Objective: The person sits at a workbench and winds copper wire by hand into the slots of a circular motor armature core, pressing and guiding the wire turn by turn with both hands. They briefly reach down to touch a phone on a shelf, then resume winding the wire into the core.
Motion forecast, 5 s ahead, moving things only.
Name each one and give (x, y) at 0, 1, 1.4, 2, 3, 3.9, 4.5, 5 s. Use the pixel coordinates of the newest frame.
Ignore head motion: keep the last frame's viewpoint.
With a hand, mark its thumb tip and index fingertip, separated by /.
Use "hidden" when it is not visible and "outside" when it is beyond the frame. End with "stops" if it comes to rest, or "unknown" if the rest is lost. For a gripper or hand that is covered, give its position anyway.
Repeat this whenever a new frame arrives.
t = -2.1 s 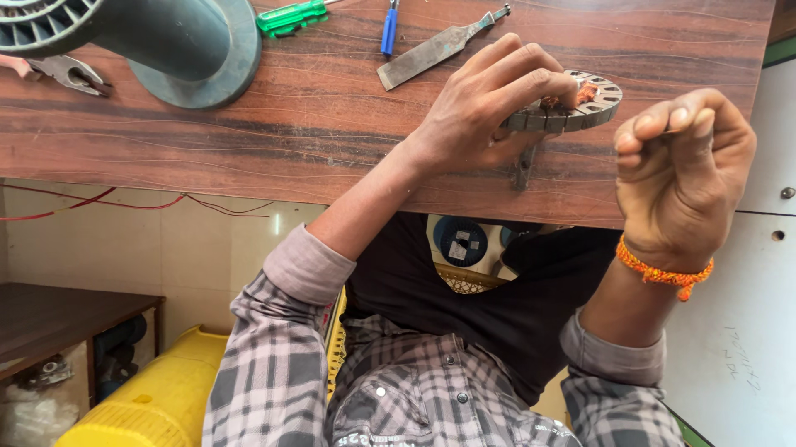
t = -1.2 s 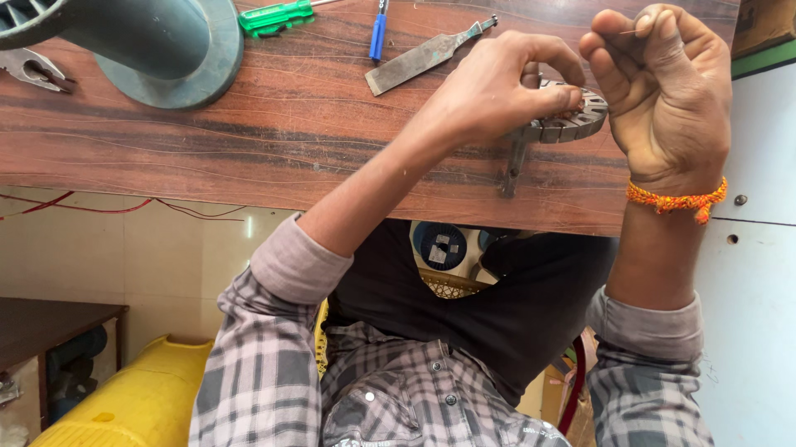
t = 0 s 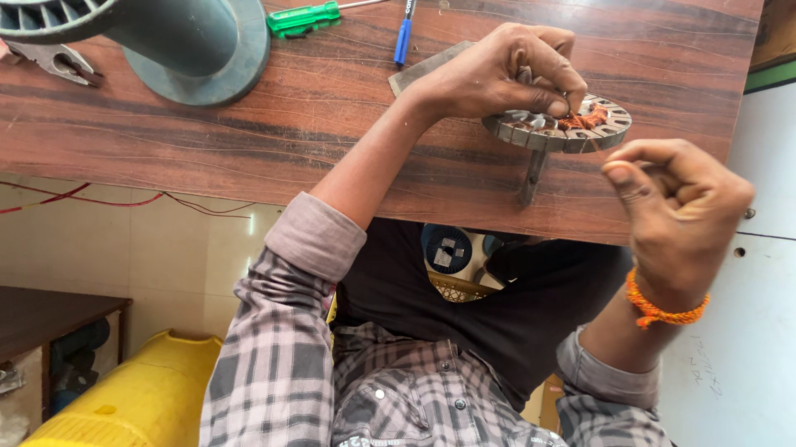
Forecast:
thin copper wire: (599, 159) (566, 164) (592, 178) (603, 137) (581, 99) (537, 157) (561, 170) (578, 166)
left hand: (565, 124)/(582, 104) (568, 165)/(601, 112) (544, 151)/(578, 121) (529, 144)/(583, 120) (548, 105)/(563, 103) (559, 109)/(560, 114) (559, 120)/(578, 86) (561, 155)/(596, 116)
right hand: (612, 166)/(620, 162) (578, 179)/(577, 168) (603, 202)/(612, 189) (615, 136)/(624, 129) (598, 86)/(604, 87) (539, 161)/(545, 164) (560, 175)/(570, 185) (586, 173)/(591, 167)

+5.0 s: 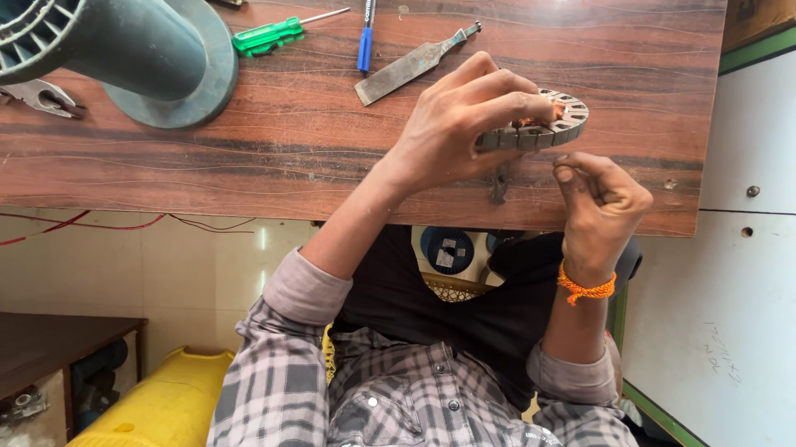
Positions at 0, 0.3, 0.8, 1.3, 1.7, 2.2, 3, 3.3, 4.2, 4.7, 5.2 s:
slotted circular motor core with shaft: (527, 120) (522, 118) (519, 121) (516, 120) (515, 118) (508, 119) (504, 118) (481, 129) hidden hidden hidden
thin copper wire: (551, 156) (555, 157) (554, 123) (560, 112) (557, 61) (530, 123) (513, 159) hidden hidden hidden hidden
left hand: (528, 147)/(553, 106) (521, 145)/(532, 107) (523, 142)/(534, 106) (517, 139)/(533, 104) (536, 76)/(525, 55) (511, 120)/(518, 106) (515, 121)/(523, 108) (504, 104)/(504, 76) (191, 163)/(145, 158) (186, 167)/(166, 159) (341, 270)/(347, 266)
right hand: (559, 163)/(563, 156) (561, 158)/(571, 161) (560, 126)/(578, 129) (566, 112)/(579, 119) (558, 62)/(567, 69) (536, 125)/(546, 115) (524, 161)/(528, 163) (565, 148)/(568, 149) unknown

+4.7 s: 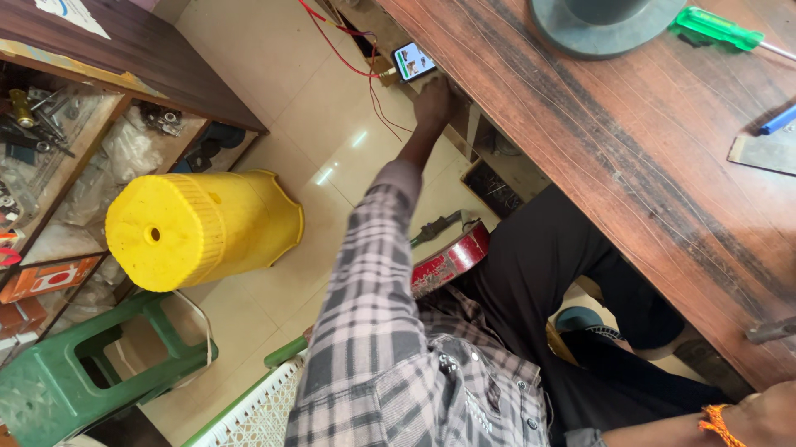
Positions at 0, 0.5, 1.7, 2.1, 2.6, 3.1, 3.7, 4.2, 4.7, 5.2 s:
left hand: (477, 66)/(467, 46) (579, 271)/(601, 276) outside outside outside outside outside outside outside outside

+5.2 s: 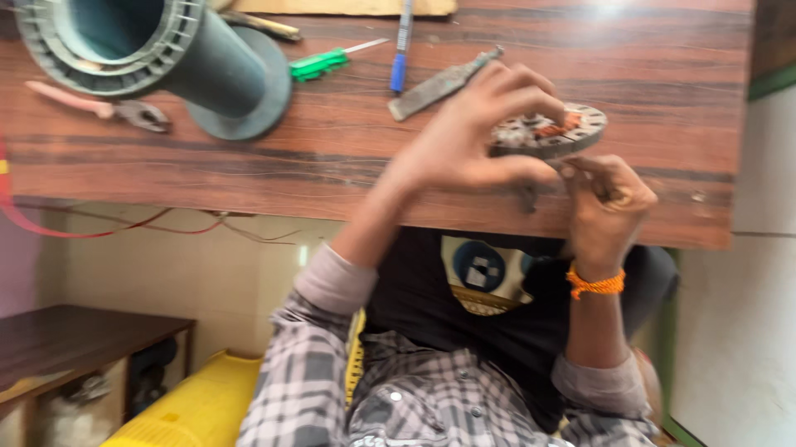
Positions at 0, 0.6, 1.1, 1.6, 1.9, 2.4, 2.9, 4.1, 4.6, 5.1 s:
slotted circular motor core with shaft: (545, 132) (540, 126) (536, 129) (535, 129) (533, 129) (523, 127) (522, 129) (525, 128) (527, 125) (531, 126)
thin copper wire: (566, 161) (571, 163) (571, 173) (568, 148) (556, 152) (551, 70) (541, 123) (513, 147) (526, 168) (503, 177)
left hand: (543, 184)/(552, 122) (534, 153)/(554, 114) (521, 159)/(537, 113) (527, 156)/(542, 116) (524, 153)/(541, 116) (543, 114)/(533, 38) (523, 124)/(532, 120) (520, 123)/(526, 119) (515, 170)/(531, 120) (509, 179)/(532, 129)
right hand: (566, 164)/(572, 164) (579, 170)/(583, 166) (586, 176)/(590, 176) (573, 145)/(582, 135) (561, 143)/(567, 142) (558, 62)/(554, 66) (549, 120)/(553, 110) (510, 166)/(513, 160) (539, 174)/(540, 179) (510, 189)/(510, 177)

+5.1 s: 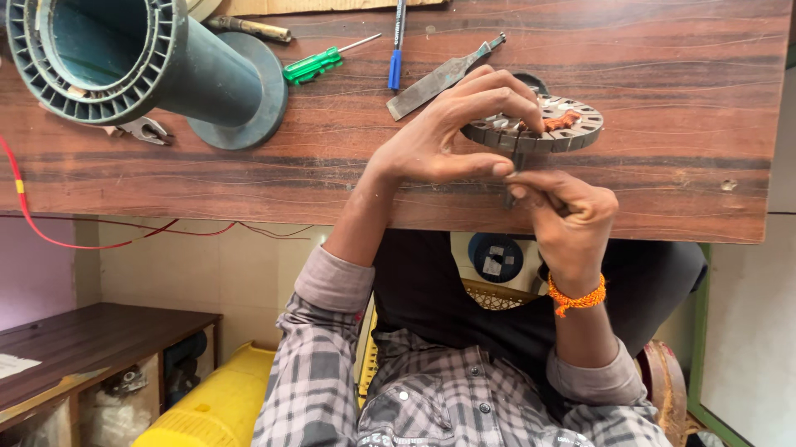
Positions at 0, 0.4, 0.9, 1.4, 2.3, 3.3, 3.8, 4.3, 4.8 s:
slotted circular motor core with shaft: (535, 124) (541, 126) (544, 127) (537, 131) (529, 125) (533, 130) (544, 129) (542, 129) (553, 122)
thin copper wire: (509, 176) (546, 167) (572, 166) (578, 125) (528, 143) (578, 147) (599, 165) (583, 87) (573, 73)
left hand: (512, 182)/(537, 126) (538, 166)/(548, 119) (538, 150)/(546, 114) (538, 153)/(548, 109) (527, 129)/(536, 117) (531, 143)/(545, 112) (545, 153)/(550, 117) (549, 162)/(550, 115) (580, 99)/(589, 89)
right hand: (516, 188)/(516, 176) (556, 181)/(556, 173) (581, 158)/(594, 166) (579, 117)/(598, 113) (535, 157)/(543, 153) (583, 148)/(590, 153) (614, 170)/(628, 171) (584, 70)/(599, 77) (581, 62)/(597, 68)

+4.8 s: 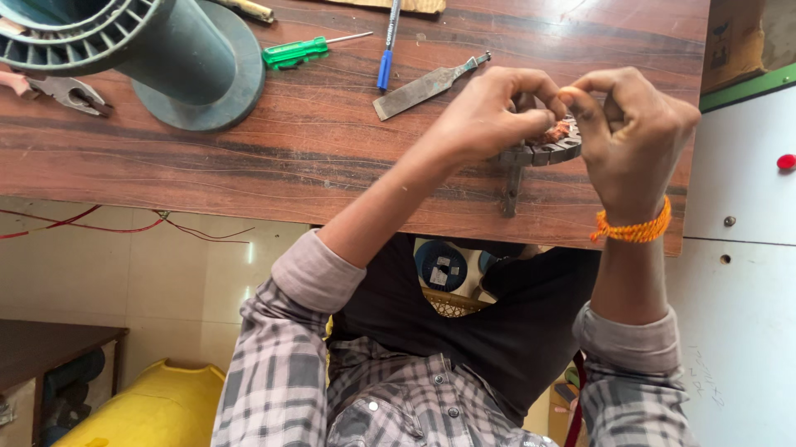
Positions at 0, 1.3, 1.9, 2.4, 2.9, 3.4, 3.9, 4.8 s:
slotted circular motor core with shaft: (532, 138) (537, 140) (527, 148) (523, 144) (518, 146) (517, 148) (521, 148) (531, 150)
thin copper wire: (557, 94) (582, 172) (546, 171) (550, 110) (537, 156) (539, 161) (502, 183) (550, 178)
left hand: (560, 119)/(564, 112) (544, 165)/(557, 129) (523, 172)/(534, 139) (549, 135)/(547, 87) (525, 146)/(527, 137) (526, 147)/(525, 138) (529, 146)/(529, 138) (528, 175)/(547, 140)
right hand: (569, 85)/(582, 92) (589, 165)/(598, 168) (549, 165)/(564, 169) (561, 107)/(564, 109) (548, 158)/(556, 154) (546, 168)/(551, 165) (503, 191)/(507, 191) (556, 183)/(558, 180)

